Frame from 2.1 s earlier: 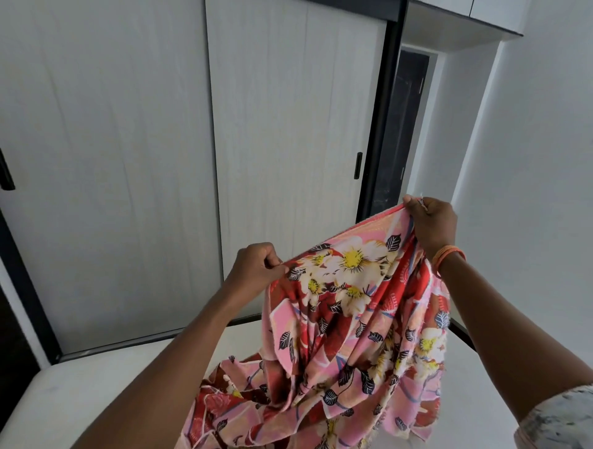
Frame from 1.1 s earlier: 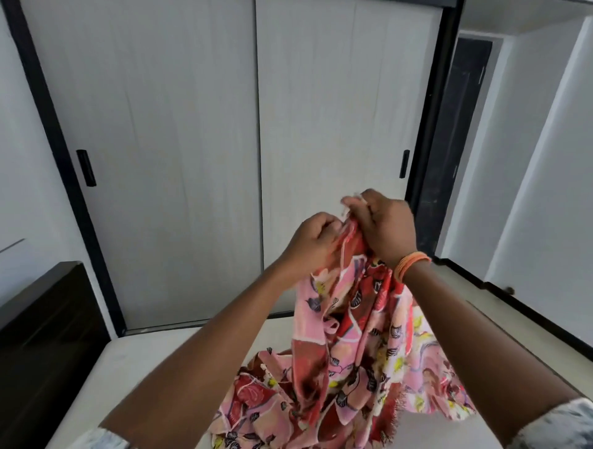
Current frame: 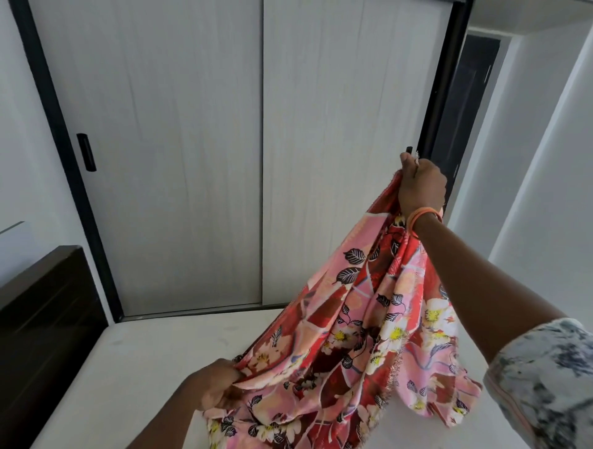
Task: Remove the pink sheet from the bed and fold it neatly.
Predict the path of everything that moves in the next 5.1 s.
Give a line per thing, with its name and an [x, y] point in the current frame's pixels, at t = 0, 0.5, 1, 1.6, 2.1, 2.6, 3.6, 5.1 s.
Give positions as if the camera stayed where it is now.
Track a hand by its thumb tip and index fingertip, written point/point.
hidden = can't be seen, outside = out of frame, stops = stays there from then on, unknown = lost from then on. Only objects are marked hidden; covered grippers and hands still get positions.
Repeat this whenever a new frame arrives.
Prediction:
pink floral bed sheet: [357, 338] [354, 350] [352, 352] [348, 345] [347, 297] [351, 309] [355, 338] [390, 334]
left hand: [247, 381]/[253, 387] [230, 356]/[232, 357] [217, 361]/[214, 360] [210, 378]/[211, 366] [219, 308]/[216, 322] [261, 278]/[260, 287] [355, 288]/[350, 283] [436, 374]/[446, 357]
right hand: [412, 153]/[411, 180] [415, 170]/[414, 193] [414, 182]/[416, 201] [392, 185]/[393, 201] [382, 179]/[380, 188] [385, 214]/[382, 227] [358, 249]/[345, 250] [504, 192]/[493, 224]

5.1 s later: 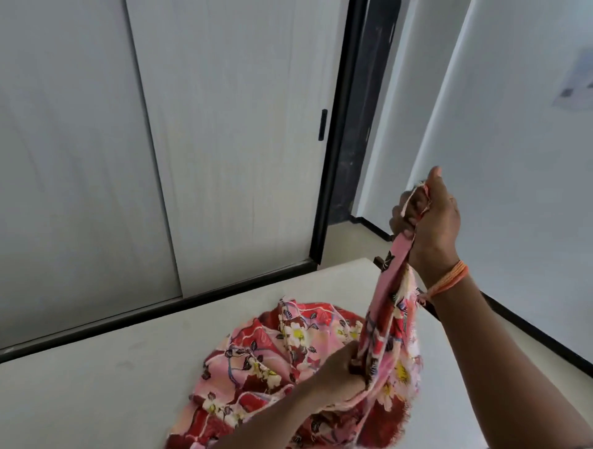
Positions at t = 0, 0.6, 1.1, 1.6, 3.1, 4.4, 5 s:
pink floral bed sheet: [315, 356] [314, 309] [314, 293] [346, 293] [317, 201] [230, 3] [190, 18]
left hand: [367, 381]/[376, 357] [311, 217]/[310, 231] [282, 228]/[274, 216] [320, 298]/[303, 262] [132, 62]/[116, 57] unknown
right hand: [432, 171]/[421, 212] [499, 136]/[491, 177] [490, 62]/[470, 105] [510, 2]/[485, 58] [395, 88]/[412, 80] outside outside

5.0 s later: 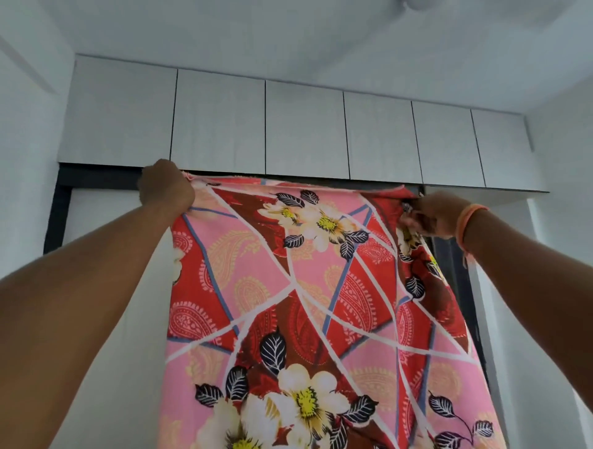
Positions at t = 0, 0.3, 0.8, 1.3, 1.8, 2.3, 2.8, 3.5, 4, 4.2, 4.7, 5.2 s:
pink floral bed sheet: [315, 315] [297, 322] [282, 313] outside hidden hidden hidden outside outside outside outside outside
left hand: [179, 192]/[168, 185] [171, 209]/[166, 206] [155, 169]/[163, 175] outside unknown
right hand: [413, 211]/[408, 215] [376, 237]/[365, 232] [380, 210]/[376, 204] outside unknown

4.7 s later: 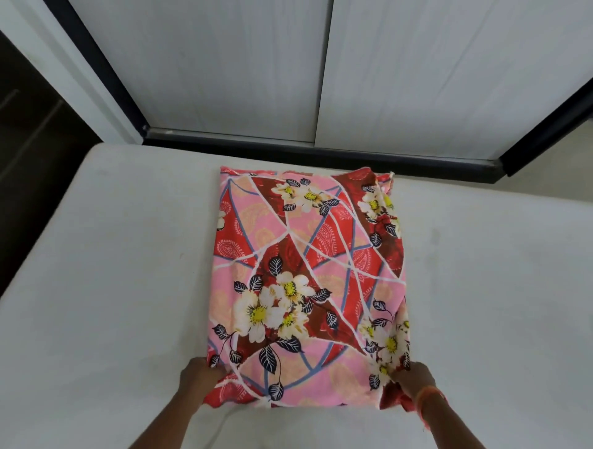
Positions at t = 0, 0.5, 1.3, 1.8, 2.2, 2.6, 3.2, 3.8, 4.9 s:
pink floral bed sheet: [308, 289] [316, 300] [306, 296] [298, 268] [304, 271] [303, 270] [311, 325] [304, 351] [307, 358]
left hand: [229, 366]/[215, 375] [195, 374]/[196, 380] [189, 281]/[181, 289] [235, 219]/[217, 205] [265, 270]/[248, 246] [270, 327]/[261, 289] [213, 316]/[223, 311] [221, 351]/[192, 356] [214, 388]/[194, 387]
right hand: [389, 373]/[396, 377] [445, 389]/[441, 394] [427, 276]/[428, 278] [347, 220]/[354, 209] [316, 270]/[334, 246] [336, 323]/[349, 286] [405, 300]/[386, 306] [285, 357]/[301, 321] [417, 376]/[433, 360]

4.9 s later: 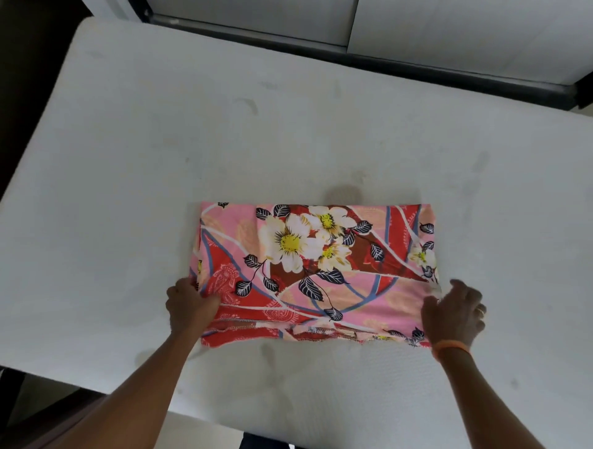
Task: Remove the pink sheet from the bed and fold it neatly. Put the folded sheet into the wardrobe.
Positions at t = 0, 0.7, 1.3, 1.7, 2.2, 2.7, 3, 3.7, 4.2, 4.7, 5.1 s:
pink floral bed sheet: [317, 273] [319, 276] [376, 271] [384, 279] [406, 317] hidden hidden hidden hidden hidden hidden
left hand: [222, 289]/[203, 287] [246, 257]/[242, 259] [359, 270]/[360, 253] [374, 281]/[353, 276] [383, 301]/[363, 283] unknown
right hand: [430, 301]/[451, 288] [305, 254]/[313, 248] [401, 265]/[399, 266] [427, 284]/[437, 286] [456, 315]/[442, 302] unknown

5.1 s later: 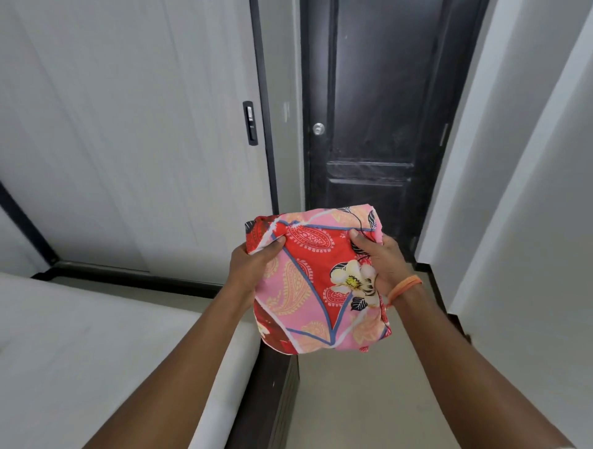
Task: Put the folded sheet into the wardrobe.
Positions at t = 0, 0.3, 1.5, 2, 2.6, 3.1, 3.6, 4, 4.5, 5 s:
pink floral bed sheet: [320, 280] [302, 223] [218, 154] [133, 152] [35, 149] outside outside outside outside outside
light wood sliding wardrobe door: [51, 148] [51, 148] [51, 148] [51, 148] [51, 148] [51, 148] outside outside outside outside
left hand: [285, 236]/[277, 239] [272, 189]/[266, 192] [182, 137]/[168, 146] [99, 134]/[90, 139] outside outside outside outside outside outside
right hand: [346, 234]/[345, 232] [317, 186]/[317, 183] [207, 127]/[203, 127] [123, 123]/[117, 124] [23, 122]/[20, 125] outside outside outside outside outside

